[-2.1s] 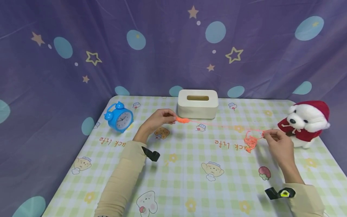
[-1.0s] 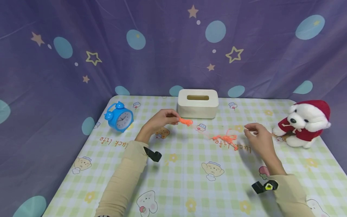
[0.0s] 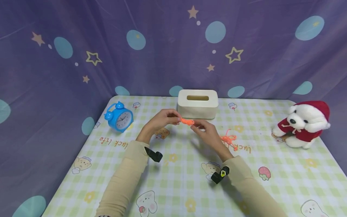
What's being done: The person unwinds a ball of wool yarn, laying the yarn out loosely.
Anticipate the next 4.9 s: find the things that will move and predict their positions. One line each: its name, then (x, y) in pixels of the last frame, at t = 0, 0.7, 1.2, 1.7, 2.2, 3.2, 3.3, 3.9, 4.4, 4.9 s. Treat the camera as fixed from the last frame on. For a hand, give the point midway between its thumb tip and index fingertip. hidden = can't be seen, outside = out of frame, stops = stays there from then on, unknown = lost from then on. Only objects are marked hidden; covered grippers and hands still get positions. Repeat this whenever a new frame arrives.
right hand: (187, 125) (199, 130) (225, 122) (242, 117) (259, 115) (281, 118) (281, 118) (264, 128) (252, 132) (249, 133)

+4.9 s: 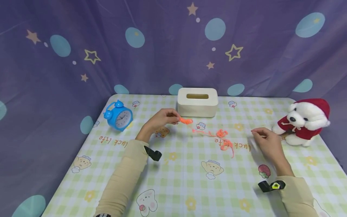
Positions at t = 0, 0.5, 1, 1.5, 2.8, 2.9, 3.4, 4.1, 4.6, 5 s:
orange wool yarn: (186, 121) (187, 121) (187, 121) (186, 121) (185, 121) (185, 121) (184, 119) (183, 116) (182, 116) (180, 115)
right hand: (248, 131) (222, 124) (188, 127) (188, 132) (212, 120) (215, 119) (230, 118) (234, 124) (249, 121) (264, 121)

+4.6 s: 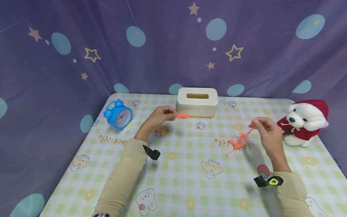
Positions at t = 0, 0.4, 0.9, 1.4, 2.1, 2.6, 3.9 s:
right hand: (249, 121) (263, 121) (267, 123) (281, 122) (265, 130) (256, 134) (189, 127)

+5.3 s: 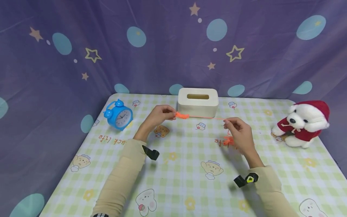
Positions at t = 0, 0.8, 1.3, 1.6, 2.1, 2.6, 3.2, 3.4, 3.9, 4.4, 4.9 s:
right hand: (221, 121) (248, 122) (261, 124) (267, 126) (276, 126) (281, 127) (267, 133) (261, 135) (248, 128) (202, 126) (184, 131)

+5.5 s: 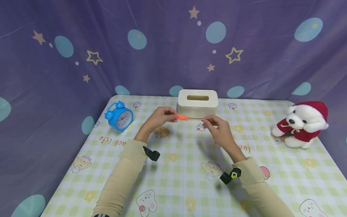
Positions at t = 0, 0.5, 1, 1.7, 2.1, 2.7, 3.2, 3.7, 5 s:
right hand: (198, 121) (212, 119) (230, 119) (248, 123) (261, 125) (274, 130) (260, 136) (236, 126) (201, 119)

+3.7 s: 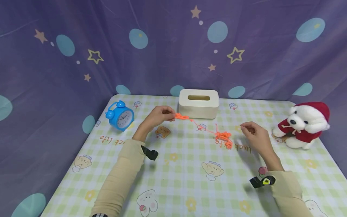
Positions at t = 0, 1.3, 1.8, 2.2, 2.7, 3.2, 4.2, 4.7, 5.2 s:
right hand: (237, 126) (202, 119) (221, 120) (238, 119) (253, 121) (267, 123) (247, 129) (215, 122) (197, 129)

